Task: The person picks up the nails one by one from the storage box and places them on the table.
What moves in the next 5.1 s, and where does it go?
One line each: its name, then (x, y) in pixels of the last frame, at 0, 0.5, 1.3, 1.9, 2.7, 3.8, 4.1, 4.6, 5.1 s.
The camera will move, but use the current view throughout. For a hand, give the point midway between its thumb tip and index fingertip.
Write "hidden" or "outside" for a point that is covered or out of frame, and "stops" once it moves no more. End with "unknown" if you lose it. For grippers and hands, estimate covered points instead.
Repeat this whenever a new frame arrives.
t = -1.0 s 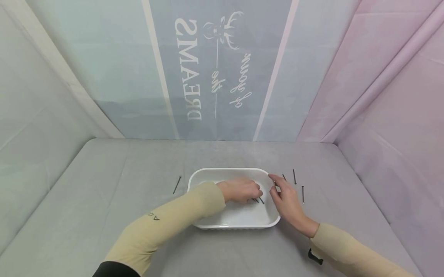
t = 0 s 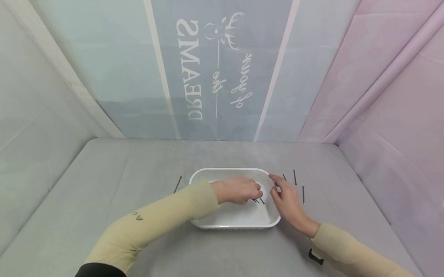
long dark metal nail: (253, 199) (251, 195) (248, 188) (245, 180) (235, 175) (215, 161) (209, 161) (201, 159) (192, 158)
left hand: (253, 199) (251, 196) (244, 187) (243, 180) (232, 175) (214, 163) (210, 162) (201, 161) (193, 161)

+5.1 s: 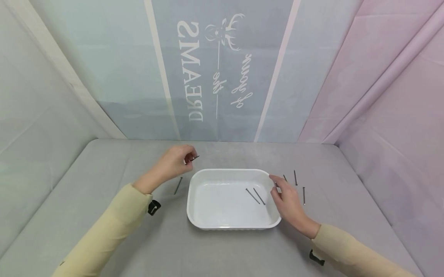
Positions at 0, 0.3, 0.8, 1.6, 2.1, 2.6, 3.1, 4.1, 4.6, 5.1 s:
long dark metal nail: (193, 158) (190, 158) (185, 159) (178, 162) (177, 165) (174, 171) (172, 174) (170, 178) stops
left hand: (194, 162) (191, 162) (185, 163) (180, 166) (178, 168) (177, 170) (174, 174) (171, 177) (172, 176) (173, 170)

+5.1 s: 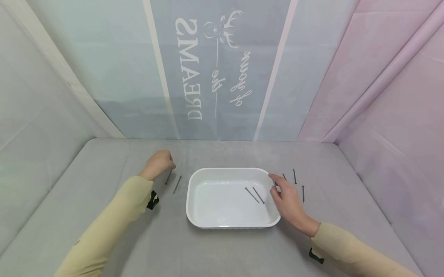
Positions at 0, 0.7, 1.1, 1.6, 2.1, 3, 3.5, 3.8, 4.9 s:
left hand: (171, 168) (180, 159) (187, 157) (197, 155) (207, 153) (221, 153) (232, 155) (236, 157) (252, 173)

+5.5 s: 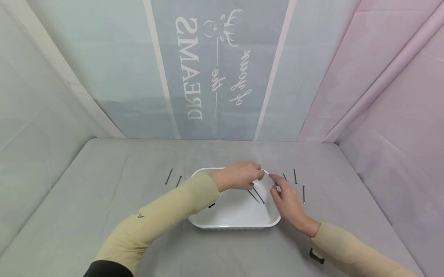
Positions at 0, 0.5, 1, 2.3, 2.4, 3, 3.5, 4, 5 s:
left hand: (259, 183) (259, 189) (257, 194) (258, 194) (258, 194) (259, 190) (259, 192) (259, 190) (258, 183)

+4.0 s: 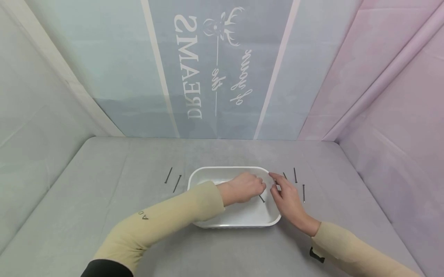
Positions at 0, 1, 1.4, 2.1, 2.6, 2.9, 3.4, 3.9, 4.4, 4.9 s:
long dark metal nail: hidden hidden hidden (251, 185) (247, 180) (243, 174) (240, 167) (236, 160) (230, 157) (222, 155)
left hand: (258, 191) (257, 185) (253, 183) (248, 181) (245, 177) (241, 172) (236, 166) (234, 161) (228, 157) (220, 156)

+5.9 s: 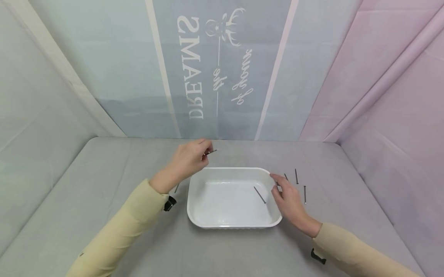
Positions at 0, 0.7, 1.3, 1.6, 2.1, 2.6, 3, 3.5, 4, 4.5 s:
long dark metal nail: (210, 152) (201, 151) (190, 151) (186, 153) (178, 155) (171, 158) (167, 161) (162, 164) (158, 166) (156, 169)
left hand: (209, 155) (201, 153) (190, 154) (186, 156) (178, 158) (171, 161) (167, 164) (162, 167) (159, 171) (157, 174)

